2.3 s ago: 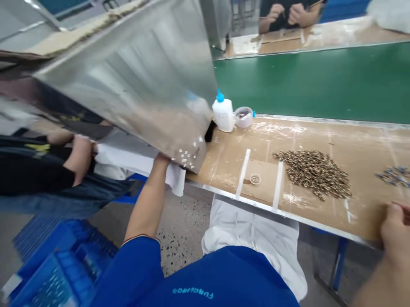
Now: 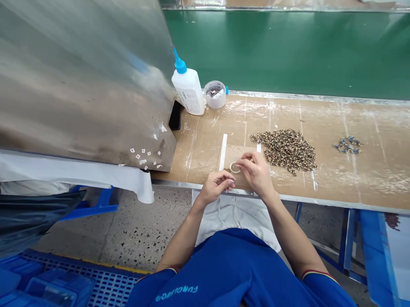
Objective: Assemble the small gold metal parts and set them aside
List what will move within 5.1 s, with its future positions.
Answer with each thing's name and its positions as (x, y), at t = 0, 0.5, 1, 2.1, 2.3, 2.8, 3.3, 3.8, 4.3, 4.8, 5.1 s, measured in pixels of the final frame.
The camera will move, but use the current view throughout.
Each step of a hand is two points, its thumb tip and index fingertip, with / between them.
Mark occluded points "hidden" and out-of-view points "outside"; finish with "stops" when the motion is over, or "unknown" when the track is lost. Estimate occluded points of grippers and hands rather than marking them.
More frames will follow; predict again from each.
thin wooden glue stick: (236, 165) (236, 163) (236, 165) (245, 177) stops
right hand: (239, 163)/(234, 166) (237, 163)/(233, 168) (238, 164)/(234, 169) (252, 172)/(249, 173) (253, 172)/(249, 173) (254, 171)/(250, 172) (253, 172)/(249, 173) (253, 172)/(249, 173) stops

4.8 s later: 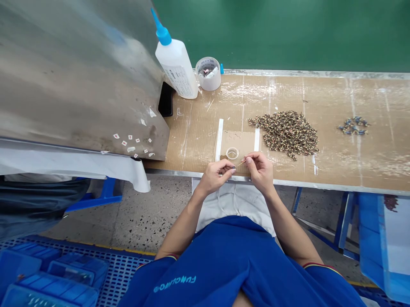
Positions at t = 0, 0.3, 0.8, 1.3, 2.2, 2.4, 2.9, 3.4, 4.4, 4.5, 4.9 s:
thin wooden glue stick: (240, 164) (241, 164) (241, 163) (241, 163) (234, 152) (234, 152) (245, 156) (241, 164) (245, 155) (239, 150) (234, 151)
right hand: (247, 158)/(244, 159) (247, 157)/(243, 160) (246, 158)/(243, 159) (249, 157)/(245, 159) (235, 151)/(231, 155) (233, 151)/(231, 156) (251, 152)/(248, 155) (248, 160)/(244, 161) (248, 152)/(245, 155) (245, 149)/(241, 152) (237, 152)/(233, 157)

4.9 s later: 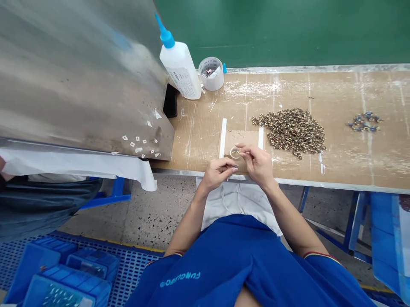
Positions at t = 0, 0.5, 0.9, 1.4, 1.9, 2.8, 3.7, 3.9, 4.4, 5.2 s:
small blue-grey part: (236, 167) (236, 166) (236, 166) (237, 168) (242, 171) stops
small gold metal part: hidden hidden (298, 155) (302, 154) (247, 169) (243, 173) stops
left hand: (239, 169)/(236, 169) (238, 169)/(235, 168) (238, 169)/(235, 168) (239, 169)/(237, 170) (243, 173)/(239, 178) stops
right hand: (240, 152)/(237, 156) (281, 152)/(283, 145) (302, 156)/(299, 157) (302, 155)/(301, 155) (245, 166)/(247, 167) (240, 174)/(245, 176) (246, 174)/(246, 174) (244, 176)/(246, 177) (241, 176)/(246, 179) (243, 173)/(246, 177)

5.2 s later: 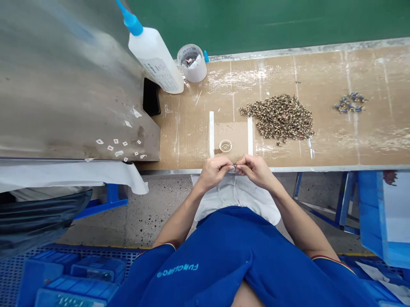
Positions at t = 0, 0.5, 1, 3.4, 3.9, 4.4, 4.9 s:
small blue-grey part: (233, 165) (233, 164) (284, 150) hidden hidden hidden hidden
small gold metal part: (234, 165) (235, 163) (283, 148) hidden hidden hidden hidden
small blue-grey part: hidden hidden hidden (158, 202) (223, 161) stops
left hand: (233, 165)/(231, 172) (232, 165)/(230, 171) (228, 165)/(227, 166) (160, 203)/(159, 194) (223, 162)/(225, 161) (223, 161)/(221, 160) (224, 162)/(221, 162)
right hand: (234, 166)/(238, 170) (232, 165)/(236, 168) (283, 149)/(282, 153) (391, 115)/(373, 136) (235, 146)/(239, 142) (222, 145)/(222, 148) (227, 142)/(224, 147)

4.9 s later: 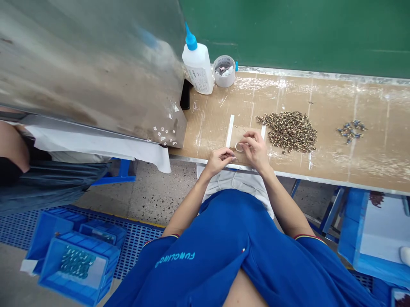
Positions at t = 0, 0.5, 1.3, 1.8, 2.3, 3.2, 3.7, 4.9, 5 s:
thin wooden glue stick: (241, 145) (241, 146) (245, 156) (244, 156) (243, 156) (245, 153) (243, 146) stops
right hand: (243, 143)/(240, 146) (240, 143)/(240, 146) (252, 151)/(251, 153) (248, 153)/(247, 154) (248, 153)/(246, 154) (250, 152)/(248, 153) (246, 147)/(245, 142) (278, 158)/(272, 158) (277, 157)/(272, 157)

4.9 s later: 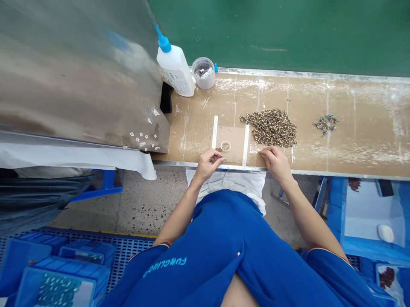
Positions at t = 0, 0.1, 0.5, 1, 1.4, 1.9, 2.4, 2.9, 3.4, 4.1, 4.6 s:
small blue-grey part: (224, 158) (224, 158) (225, 159) (228, 158) (228, 158) (230, 158) (228, 163) (232, 164) (230, 166) (228, 167) (235, 161)
small gold metal part: (259, 153) (259, 152) (259, 148) (231, 156) (230, 156) (232, 157) (231, 162) (234, 163) (233, 166) (231, 167) (237, 160)
left hand: (225, 157)/(220, 160) (225, 157)/(220, 160) (224, 159)/(222, 162) (230, 159)/(228, 162) (229, 159)/(226, 164) (231, 157)/(227, 162) (229, 161)/(224, 169) (235, 166)/(231, 168) (231, 168)/(228, 172) (230, 168)/(226, 174) (236, 163)/(232, 166)
right hand: (262, 155)/(257, 156) (262, 154)/(257, 155) (261, 150)/(256, 151) (229, 156)/(230, 155) (229, 158)/(230, 157) (232, 157)/(232, 159) (229, 163)/(231, 167) (233, 164)/(235, 165) (232, 168)/(234, 171) (229, 169)/(232, 173) (239, 161)/(237, 162)

